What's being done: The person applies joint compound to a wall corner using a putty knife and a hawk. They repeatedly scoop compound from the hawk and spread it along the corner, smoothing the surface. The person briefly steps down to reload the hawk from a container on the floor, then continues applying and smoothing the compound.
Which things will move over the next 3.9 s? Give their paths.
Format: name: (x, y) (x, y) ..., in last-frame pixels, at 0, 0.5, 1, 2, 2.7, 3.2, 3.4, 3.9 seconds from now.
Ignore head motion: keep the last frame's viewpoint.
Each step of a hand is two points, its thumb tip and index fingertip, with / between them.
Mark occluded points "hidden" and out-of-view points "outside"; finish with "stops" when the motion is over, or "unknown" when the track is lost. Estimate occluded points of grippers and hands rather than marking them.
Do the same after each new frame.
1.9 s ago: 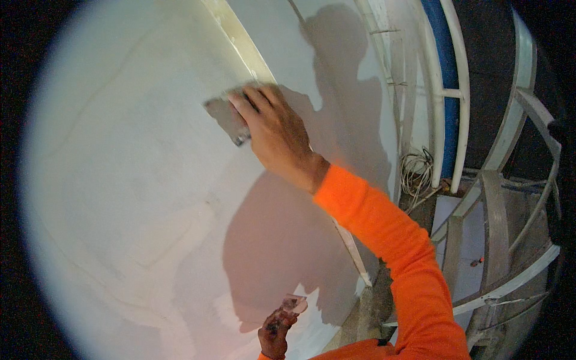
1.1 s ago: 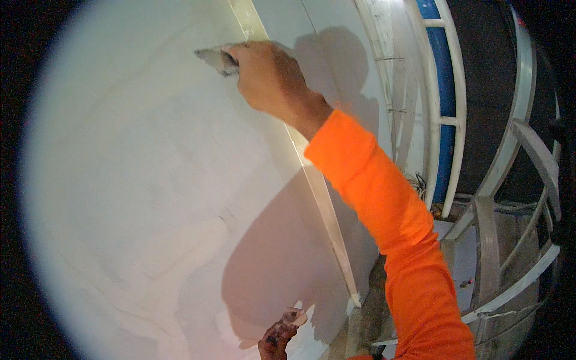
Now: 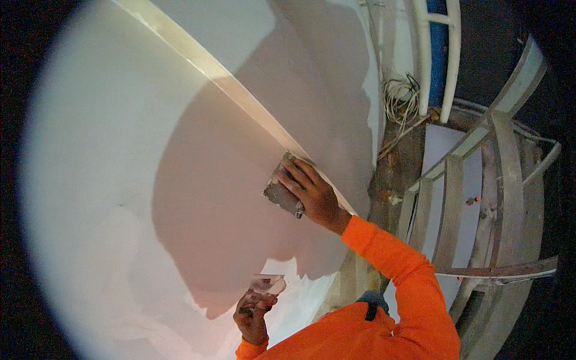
wide metal putty scraper: (286, 185) (313, 206) (312, 260) (304, 273) (304, 264) (291, 239) (300, 271) (302, 271)
narrow metal putty scraper: (263, 292) (258, 294) (286, 279) (267, 277) (256, 277) (261, 284) (259, 284) (250, 270)
left hand: (262, 299)/(265, 298) (257, 300)/(255, 293) (282, 288)/(284, 270) (266, 289)/(268, 276) (256, 288)/(256, 275) (256, 297)/(262, 273) (254, 296)/(261, 270) (250, 281)/(249, 266)
right hand: (293, 191)/(279, 175) (316, 212)/(309, 198) (322, 269)/(318, 261) (303, 280)/(304, 268) (304, 271)/(307, 254) (298, 259)/(297, 245) (301, 274)/(292, 266) (305, 272)/(307, 260)

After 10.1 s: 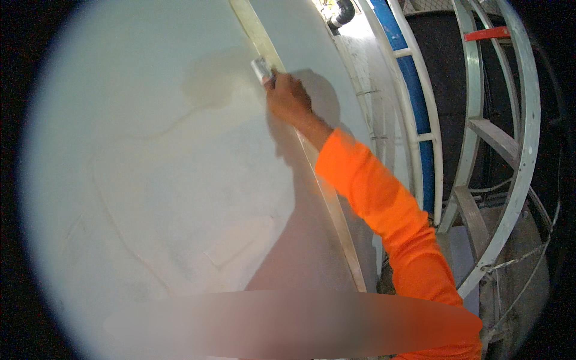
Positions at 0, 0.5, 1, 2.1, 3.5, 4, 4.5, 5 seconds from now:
wide metal putty scraper: (263, 70) (263, 55) (227, 102) (263, 76) (269, 82) (263, 103) (266, 128) (268, 101)
right hand: (261, 81)/(268, 81) (259, 66)/(268, 67) (239, 116)/(231, 98) (268, 95)/(262, 76) (266, 88)/(274, 99) (267, 127)/(261, 106) (269, 143)/(268, 130) (267, 108)/(271, 118)

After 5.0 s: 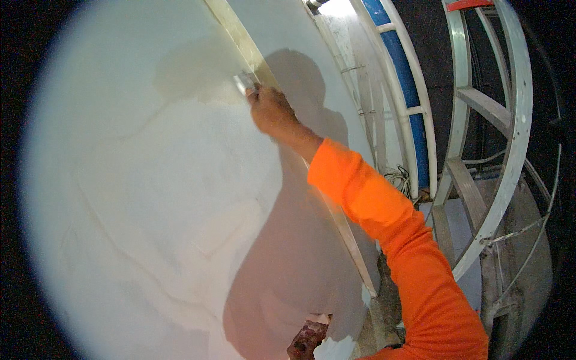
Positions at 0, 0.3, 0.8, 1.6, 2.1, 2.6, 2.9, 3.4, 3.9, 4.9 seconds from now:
wide metal putty scraper: (245, 85) (229, 93) (203, 149) (244, 81) (284, 191) (336, 259) (317, 302) (302, 256) (167, 58) (103, 89)
narrow metal putty scraper: (311, 334) (311, 334) (311, 335) (311, 334) (300, 311) (279, 292) (280, 311) (278, 342) (274, 350) hidden
left hand: (315, 336)/(311, 329) (312, 338)/(308, 330) (309, 340)/(309, 333) (314, 337)/(312, 332) (299, 320)/(301, 310) (281, 305)/(277, 291) (284, 319)/(274, 308) (282, 348)/(278, 338) (277, 357)/(270, 347) outside/(281, 354)
right hand: (243, 92)/(250, 102) (229, 99)/(237, 102) (221, 153)/(215, 133) (238, 91)/(245, 94) (291, 205)/(285, 204) (335, 270)/(329, 263) (323, 305)/(318, 296) (298, 262)/(300, 241) (171, 73)/(178, 65) (116, 102)/(126, 94)

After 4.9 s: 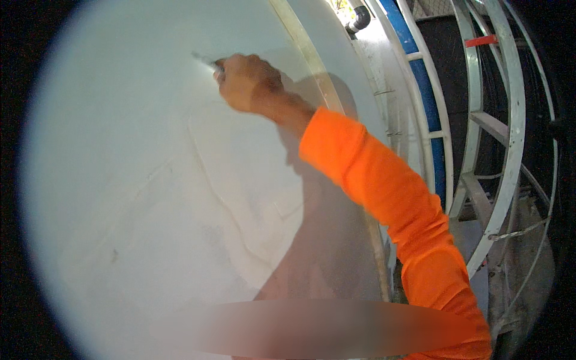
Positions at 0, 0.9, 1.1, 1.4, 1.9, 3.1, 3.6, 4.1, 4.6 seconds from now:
wide metal putty scraper: (208, 63) (272, 70) (248, 67) (266, 60) (262, 45) (228, 122) (192, 101) (253, 65) (230, 187)
right hand: (223, 78)/(226, 75) (274, 79)/(256, 64) (266, 71)/(246, 61) (280, 67)/(258, 53) (264, 56)/(268, 57) (251, 105)/(216, 94) (214, 105)/(184, 94) (256, 79)/(249, 69) (250, 175)/(219, 162)

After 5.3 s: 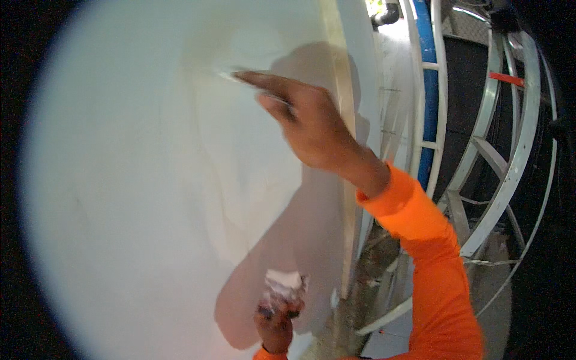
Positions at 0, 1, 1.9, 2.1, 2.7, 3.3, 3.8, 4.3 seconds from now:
wide metal putty scraper: (254, 85) (345, 264) (297, 60) (278, 80) (304, 64) (221, 138) (281, 85) (266, 69)
narrow metal putty scraper: (281, 292) (303, 271) (283, 299) (283, 300) (284, 307) (283, 312) (287, 309) (281, 310)
left hand: (282, 302)/(281, 296) (308, 283)/(306, 280) (283, 305)/(282, 303) (285, 306)/(284, 305) (283, 312)/(285, 311) (282, 318)/(284, 316) (285, 314)/(286, 313) (282, 317)/(281, 312)
right hand: (265, 98)/(254, 81) (342, 265)/(343, 257) (298, 77)/(300, 67) (286, 94)/(286, 89) (301, 74)/(305, 81) (252, 141)/(245, 115) (292, 98)/(290, 89) (266, 82)/(271, 84)

